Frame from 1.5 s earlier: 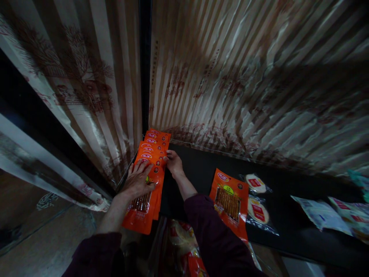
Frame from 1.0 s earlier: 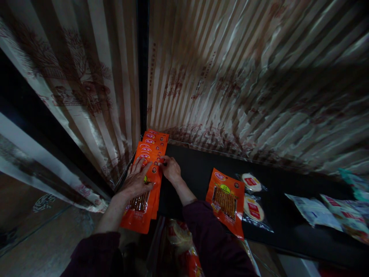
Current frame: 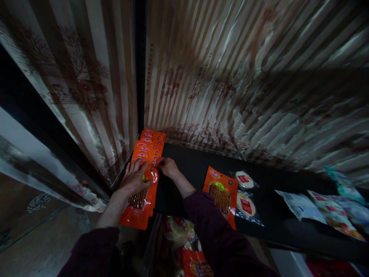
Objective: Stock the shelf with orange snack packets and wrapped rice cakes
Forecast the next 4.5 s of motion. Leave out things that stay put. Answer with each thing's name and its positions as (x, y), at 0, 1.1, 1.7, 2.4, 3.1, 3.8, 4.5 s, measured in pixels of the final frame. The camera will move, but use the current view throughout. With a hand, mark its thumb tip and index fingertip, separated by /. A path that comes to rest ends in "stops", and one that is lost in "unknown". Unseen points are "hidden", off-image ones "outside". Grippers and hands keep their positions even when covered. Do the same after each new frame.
orange snack packet: (139, 192) (141, 188) (137, 192) (141, 188) (142, 187) (140, 185) (142, 183)
left hand: (149, 181)/(148, 163) (150, 179)/(145, 157) (147, 182)/(141, 160) (150, 177)/(146, 156) (151, 176)/(145, 161) (147, 181)/(147, 165) (145, 158)/(139, 150)
right hand: (158, 166)/(157, 164) (162, 162)/(162, 158) (156, 173)/(157, 163) (159, 165)/(158, 169) (158, 169)/(160, 164) (158, 165)/(159, 160) (162, 153)/(162, 150)

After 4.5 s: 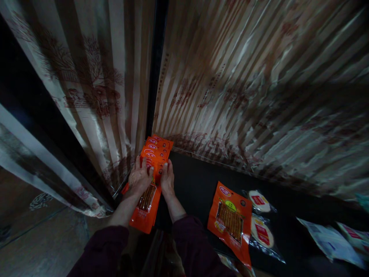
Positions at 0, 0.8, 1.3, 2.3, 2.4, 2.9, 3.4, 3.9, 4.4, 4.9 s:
orange snack packet: (230, 221) (230, 221) (230, 221) (230, 221) (230, 221) (230, 221) (230, 221) (224, 240) (226, 248) (225, 253)
left hand: (151, 167)/(144, 158) (151, 165)/(145, 157) (151, 164)/(145, 157) (152, 200)/(146, 184) (152, 199)/(146, 183) (167, 205)/(163, 189) (221, 249)/(219, 231) (218, 273)/(216, 254) unknown
right hand: (168, 164)/(168, 159) (169, 157)/(169, 154) (171, 156)/(171, 154) (151, 198)/(152, 181) (150, 198)/(152, 181) (164, 203)/(167, 185) (217, 274)/(218, 246) outside/(214, 260) outside/(216, 270) outside

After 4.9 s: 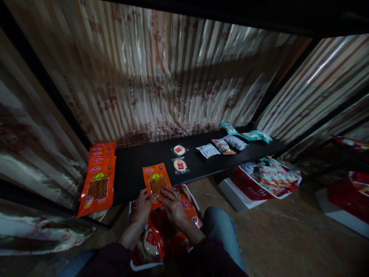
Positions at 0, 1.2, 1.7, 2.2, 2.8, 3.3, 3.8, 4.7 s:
orange snack packet: (157, 185) (142, 176) (138, 178) (132, 188) (134, 194) (133, 199) (131, 188) (123, 189)
left hand: (154, 193)/(150, 191) (140, 180)/(141, 173) unknown
right hand: (167, 205)/(157, 199) (145, 183)/(144, 176) (132, 198)/(137, 184) (141, 196)/(138, 189) (146, 188)/(145, 183) (147, 192)/(140, 183) (123, 213)/(133, 184) (128, 181)/(127, 185)

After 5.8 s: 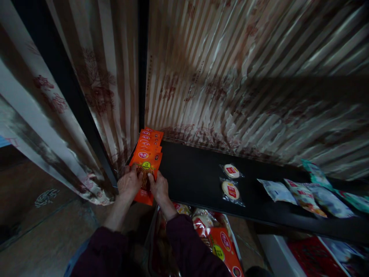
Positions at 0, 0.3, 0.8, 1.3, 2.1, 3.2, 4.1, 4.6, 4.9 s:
orange snack packet: (145, 175) (144, 175) (144, 175) (144, 173) (144, 171) (144, 169) (142, 166) stops
left hand: (140, 173)/(136, 165) (142, 175)/(136, 165) (147, 177)/(140, 165) (146, 178)/(140, 162) (146, 175)/(139, 160) (145, 171)/(140, 158) (141, 177)/(146, 163) (146, 174)/(146, 163) (145, 175)/(144, 163)
right hand: (151, 174)/(151, 173) (150, 174)/(152, 173) (154, 173)/(158, 166) (154, 169)/(161, 160) (153, 166)/(158, 158) (154, 163)/(158, 156) (154, 163)/(160, 157) (156, 167)/(163, 160) (159, 169)/(163, 163)

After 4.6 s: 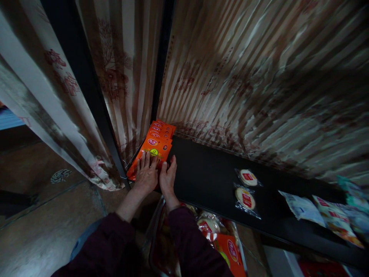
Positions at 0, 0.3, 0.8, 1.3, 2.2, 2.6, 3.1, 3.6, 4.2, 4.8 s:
orange snack packet: (228, 253) (228, 253) (228, 253) (228, 253) outside outside outside outside outside outside
left hand: (155, 170)/(155, 158) (154, 170)/(153, 158) (157, 169)/(154, 157) (176, 185)/(178, 174) (202, 265)/(199, 244) (195, 245)/(196, 237) unknown
right hand: (166, 163)/(173, 156) (169, 166)/(173, 159) (172, 168)/(173, 161) (182, 201)/(183, 190) outside/(228, 264) outside/(250, 274) outside/(236, 270) outside outside outside

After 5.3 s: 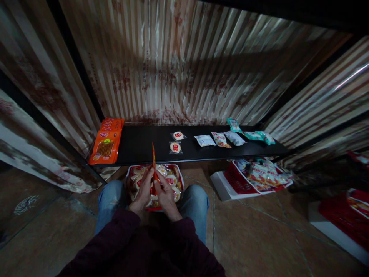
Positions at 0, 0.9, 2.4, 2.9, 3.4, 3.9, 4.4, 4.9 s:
orange snack packet: (155, 164) (147, 170) (143, 166) (143, 167) (143, 164) (137, 162) (128, 160) (112, 152)
right hand: (155, 180)/(154, 170) (157, 181)/(156, 173) (140, 186)/(149, 169) (145, 180)/(143, 168) (150, 172)/(149, 170) (147, 170)/(145, 168) (137, 167)/(135, 166) (122, 161)/(120, 160)

